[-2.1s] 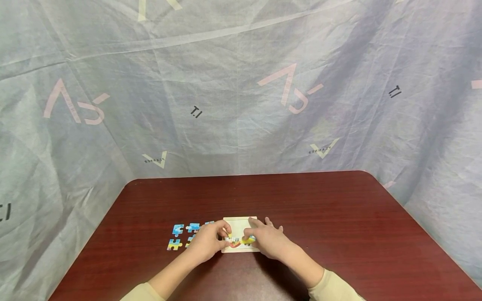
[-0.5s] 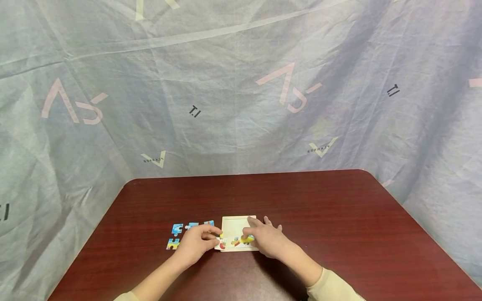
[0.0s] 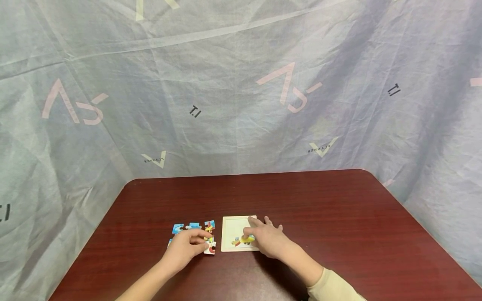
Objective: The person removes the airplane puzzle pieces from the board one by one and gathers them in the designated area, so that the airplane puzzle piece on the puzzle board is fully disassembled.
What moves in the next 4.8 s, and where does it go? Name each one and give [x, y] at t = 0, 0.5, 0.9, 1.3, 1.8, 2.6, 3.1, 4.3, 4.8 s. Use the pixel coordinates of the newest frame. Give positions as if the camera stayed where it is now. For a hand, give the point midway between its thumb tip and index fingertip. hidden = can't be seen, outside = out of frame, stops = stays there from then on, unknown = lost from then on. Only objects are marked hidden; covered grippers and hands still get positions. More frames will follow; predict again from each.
white and red corner puzzle piece: [210, 247] [201, 249] [194, 250] [184, 253] [177, 256] [169, 259] [169, 260] hidden [168, 260]
left hand: [214, 242] [204, 244] [198, 245] [188, 246] [180, 249] [172, 252] [172, 250] [200, 245] [218, 242]

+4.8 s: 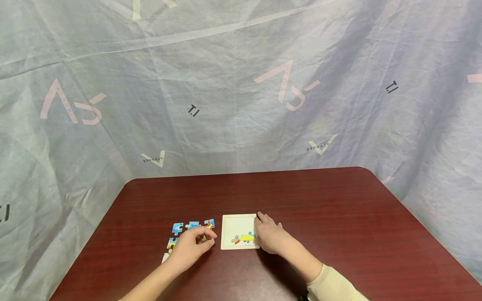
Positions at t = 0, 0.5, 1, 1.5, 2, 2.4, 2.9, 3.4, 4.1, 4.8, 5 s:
yellow and white edge puzzle piece with red stripe: [238, 240] [238, 240] [238, 240] [239, 240] [239, 240] [238, 241] [239, 240] [240, 240] [237, 242] [226, 249] [221, 250]
left hand: [218, 240] [229, 237] [235, 237] [240, 239] [240, 244] [240, 243] [240, 241] [240, 239] [236, 239] [227, 245] [222, 246]

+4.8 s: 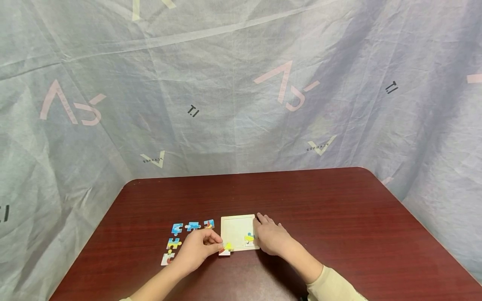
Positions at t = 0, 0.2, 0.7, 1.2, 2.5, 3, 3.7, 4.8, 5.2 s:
yellow and white edge puzzle piece with red stripe: [225, 249] [220, 250] [207, 252] [194, 254] [185, 257] stops
left hand: [226, 246] [221, 246] [207, 248] [195, 249] [185, 249] [189, 248] [205, 243] [236, 239] [245, 239]

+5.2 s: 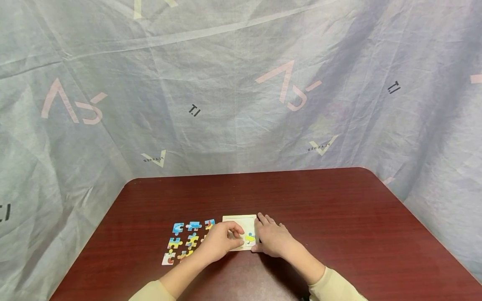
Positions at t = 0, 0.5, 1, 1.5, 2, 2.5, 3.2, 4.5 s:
blue, yellow and white corner puzzle piece: [250, 240] [250, 240] [250, 240] [250, 239] [251, 238] [251, 238] [247, 239] [213, 250]
left hand: [246, 239] [253, 239] [254, 241] [254, 240] [253, 237] [255, 236] [251, 233] [217, 244]

